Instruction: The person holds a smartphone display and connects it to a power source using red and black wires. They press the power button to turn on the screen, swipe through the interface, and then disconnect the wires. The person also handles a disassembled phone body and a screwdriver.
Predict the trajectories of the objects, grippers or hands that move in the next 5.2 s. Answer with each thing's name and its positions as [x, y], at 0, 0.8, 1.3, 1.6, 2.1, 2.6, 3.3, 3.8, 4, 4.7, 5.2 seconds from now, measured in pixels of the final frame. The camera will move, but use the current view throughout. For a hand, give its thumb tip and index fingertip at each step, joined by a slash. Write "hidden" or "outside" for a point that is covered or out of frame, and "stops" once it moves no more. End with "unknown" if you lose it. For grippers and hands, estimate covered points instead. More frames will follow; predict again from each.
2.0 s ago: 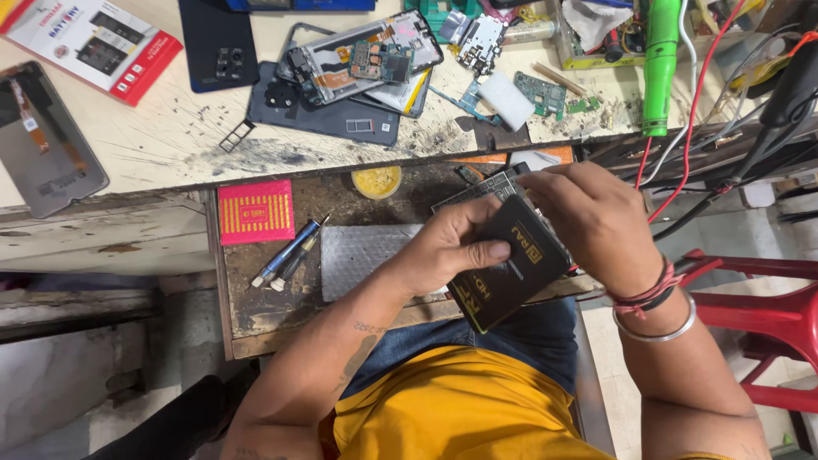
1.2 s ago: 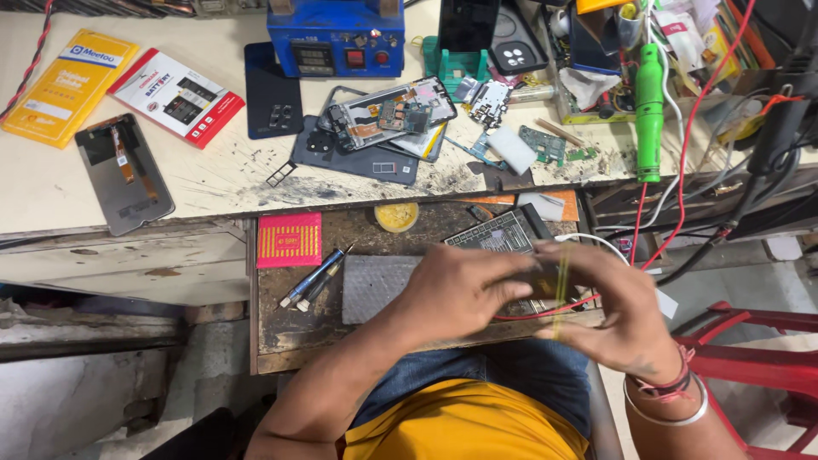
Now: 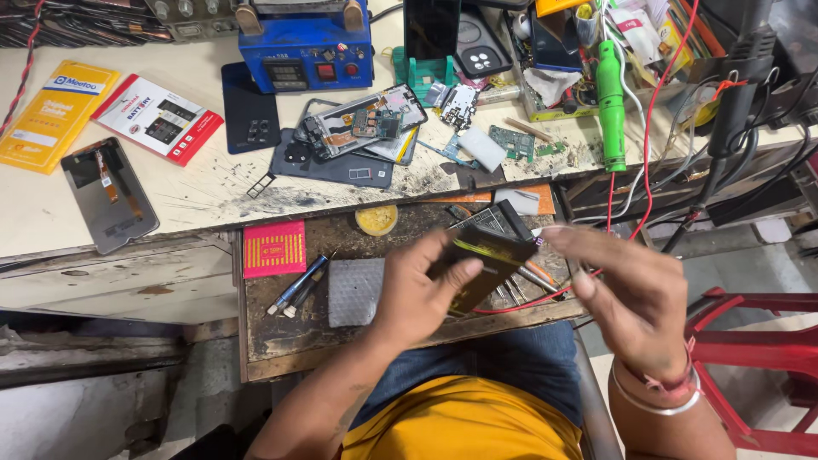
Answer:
smartphone with black and yellow printed screen film: [483, 266] [436, 236] [468, 251] [467, 247] [470, 244] [462, 234] [481, 247] [483, 271] [483, 278] stops
yellow rubber band: [484, 254] [437, 226] [462, 254] [462, 250] [466, 247] [460, 233] [479, 251] hidden hidden hidden hidden
orange toothbrush: [542, 273] [542, 273] [534, 277] [544, 274] [560, 278] [567, 296] [609, 301] [570, 297] [557, 299] [556, 296] [584, 297]
black battery activation board: [496, 222] [496, 222] [496, 222] [496, 222] [510, 255] [499, 229] stops
left hand: [482, 263]/[478, 245] [432, 240]/[423, 213] [453, 261]/[441, 240] [455, 257]/[444, 237] [458, 254]/[447, 231] [453, 242]/[439, 221] [476, 260]/[465, 234] [482, 279]/[475, 261] [481, 280]/[476, 264] [485, 287]/[481, 268] [482, 287]/[477, 269]
right hand: [563, 287]/[543, 262] outside [540, 284]/[548, 281] [548, 279]/[558, 276] [571, 281]/[578, 277] [605, 303]/[612, 300] [631, 331]/[636, 307] [612, 306]/[610, 294] [605, 309]/[599, 290] [615, 311]/[600, 288] [622, 308]/[608, 288]

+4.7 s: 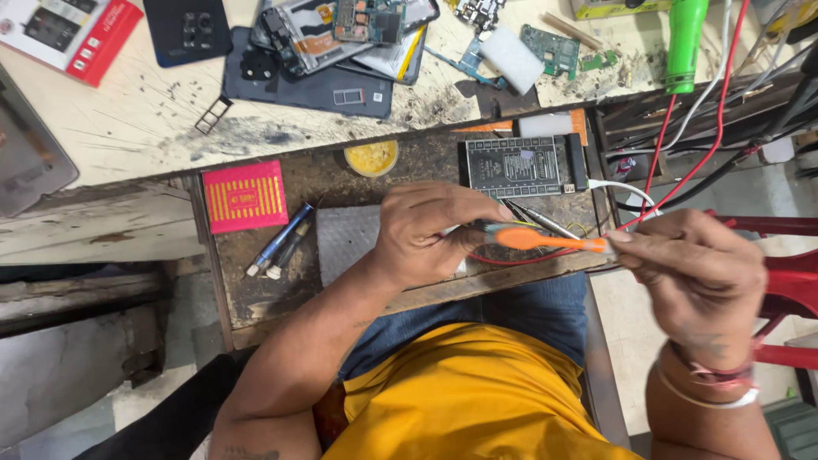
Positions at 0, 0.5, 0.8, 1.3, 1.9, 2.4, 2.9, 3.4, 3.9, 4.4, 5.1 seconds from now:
smartphone with black and yellow printed screen film: [498, 230] [505, 231] [504, 229] [489, 235] [495, 229] [489, 228] [499, 222] [501, 211] [503, 212] [516, 230] [517, 222]
orange toothbrush: [583, 244] [620, 247] [611, 242] [583, 245] [577, 251] [578, 246] [571, 243] [595, 233] [635, 160] [613, 8] outside
left hand: [504, 238]/[501, 214] [500, 237]/[497, 217] [502, 236]/[498, 215] [503, 237]/[501, 217] [503, 238]/[502, 217] [502, 236]/[500, 215] [495, 226]/[494, 206] [500, 217]/[495, 200] [496, 218]/[490, 196] [495, 223]/[504, 218] [489, 216]/[504, 209]
right hand: [645, 258]/[634, 233] [655, 256]/[647, 235] [652, 256]/[643, 229] [645, 257]/[631, 231] [637, 269]/[626, 246] [644, 263]/[627, 239] [617, 254]/[615, 237] [620, 246]/[620, 224] [647, 196]/[654, 166] [633, 68]/[621, 42] [568, 18]/outside

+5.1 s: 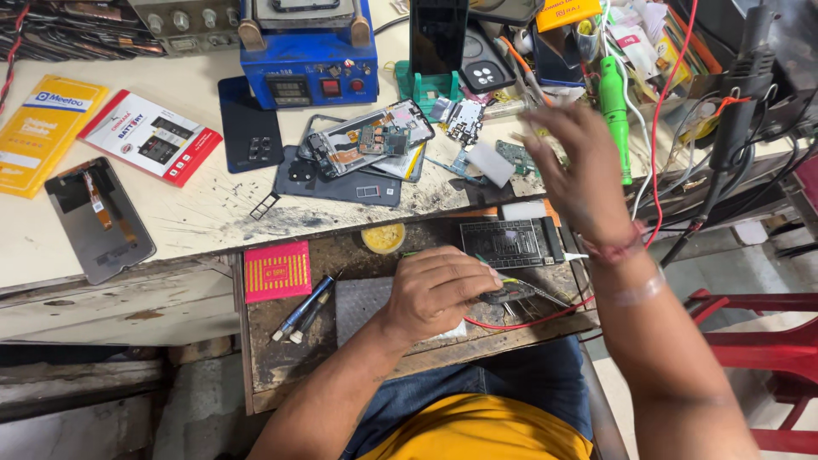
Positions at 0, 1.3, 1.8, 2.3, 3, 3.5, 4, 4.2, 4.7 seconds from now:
smartphone with black and yellow printed screen film: [505, 291] [469, 219] [452, 226] [445, 227] [442, 229] [455, 245] [438, 238] [434, 245] [431, 253]
yellow rubber band: hidden [506, 260] [470, 273] [453, 272] [446, 280] [450, 293] [449, 288] [443, 293] [437, 298]
left hand: [481, 288]/[493, 280] [403, 254]/[456, 196] [404, 226]/[461, 187] [403, 222]/[467, 202] [399, 221]/[466, 209] [410, 227]/[479, 227] [401, 225]/[461, 213] [391, 218]/[458, 212] [385, 212]/[460, 225]
right hand: [526, 141]/[525, 118] [504, 271]/[498, 256] [461, 279]/[457, 259] [470, 285]/[464, 266] [502, 275]/[501, 268] [497, 275]/[498, 268] [490, 279]/[488, 271] stops

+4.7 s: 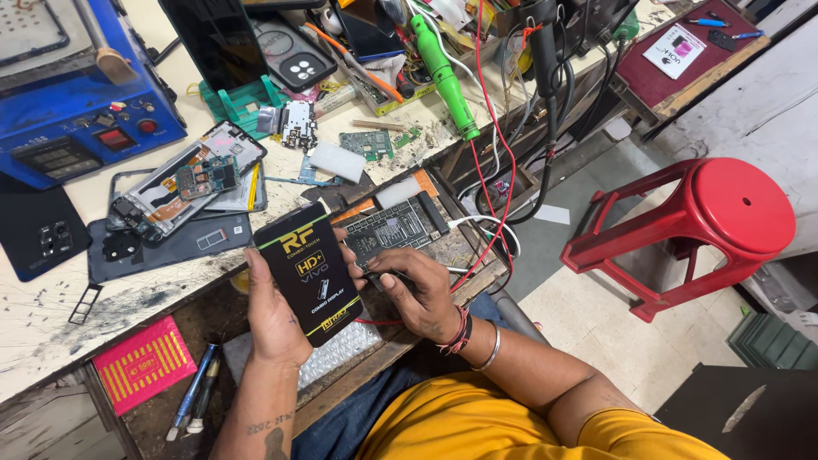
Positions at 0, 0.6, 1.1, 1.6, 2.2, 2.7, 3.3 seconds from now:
left hand: [238, 252]/[334, 231] [245, 249]/[335, 235] [244, 251]/[333, 233] [239, 246]/[334, 230] [242, 247]/[334, 231] [236, 248]/[333, 230] [226, 254]/[305, 217]
right hand: [381, 275]/[377, 268] [379, 274]/[376, 267] [378, 273]/[375, 266] [379, 273]/[375, 266] [378, 272]/[375, 265] [379, 274]/[376, 267] [362, 305]/[363, 283]

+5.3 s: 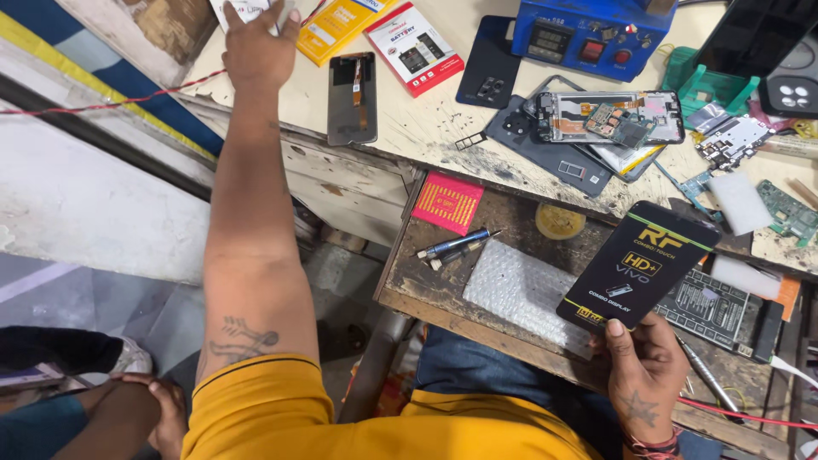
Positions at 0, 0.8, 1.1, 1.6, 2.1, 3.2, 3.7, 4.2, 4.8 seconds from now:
smartphone with black and yellow printed screen film: [635, 268] [634, 266] [635, 269] [633, 264] [628, 259] [626, 260] [640, 262] [655, 241] [649, 265]
yellow rubber band: [596, 313] [598, 309] [598, 311] [595, 305] [593, 300] [591, 300] [596, 303] [615, 293] [615, 311]
white QR code stand: [253, 10] outside outside outside outside hidden hidden hidden hidden
left hand: outside outside outside outside outside [467, 135]/[472, 102] [575, 190]/[589, 168] [607, 202]/[698, 239] [609, 224]/[686, 259]
right hand: [613, 323]/[618, 308] [616, 320]/[621, 301] [616, 320]/[622, 302] [613, 315]/[617, 297] [610, 310]/[614, 294] [610, 310]/[613, 295] [617, 314]/[618, 299] [637, 300]/[635, 283] [629, 319]/[635, 299]

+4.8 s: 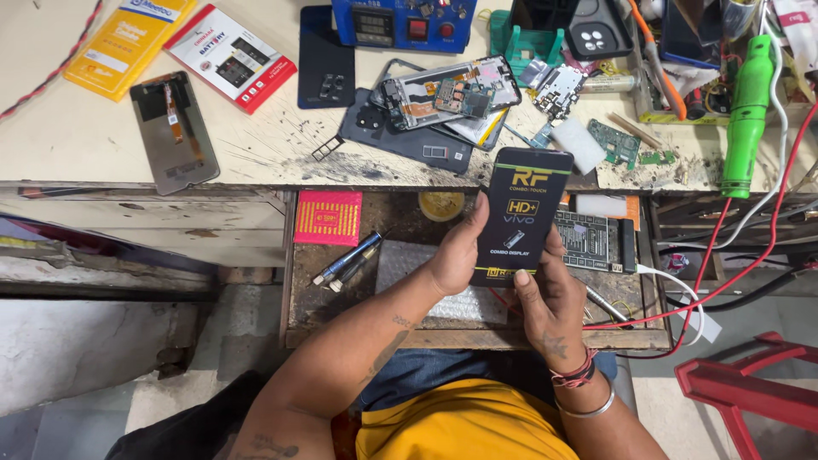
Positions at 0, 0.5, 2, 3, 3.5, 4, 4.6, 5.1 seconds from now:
smartphone with black and yellow printed screen film: [520, 217] [519, 218] [520, 216] [490, 219] [489, 217] [486, 213] [490, 213] [498, 213]
yellow rubber band: [506, 268] [507, 270] [506, 271] [487, 270] [487, 268] [484, 264] [487, 264] [492, 265]
left hand: [476, 192]/[546, 204] [474, 192]/[545, 206] [469, 190]/[545, 203] [452, 192]/[529, 200] [452, 191]/[528, 199] [444, 189]/[521, 201] [448, 187]/[528, 196] [452, 188]/[532, 201]
right hand: [519, 271]/[520, 250] [526, 275]/[524, 256] [523, 278]/[524, 262] [504, 277]/[510, 261] stops

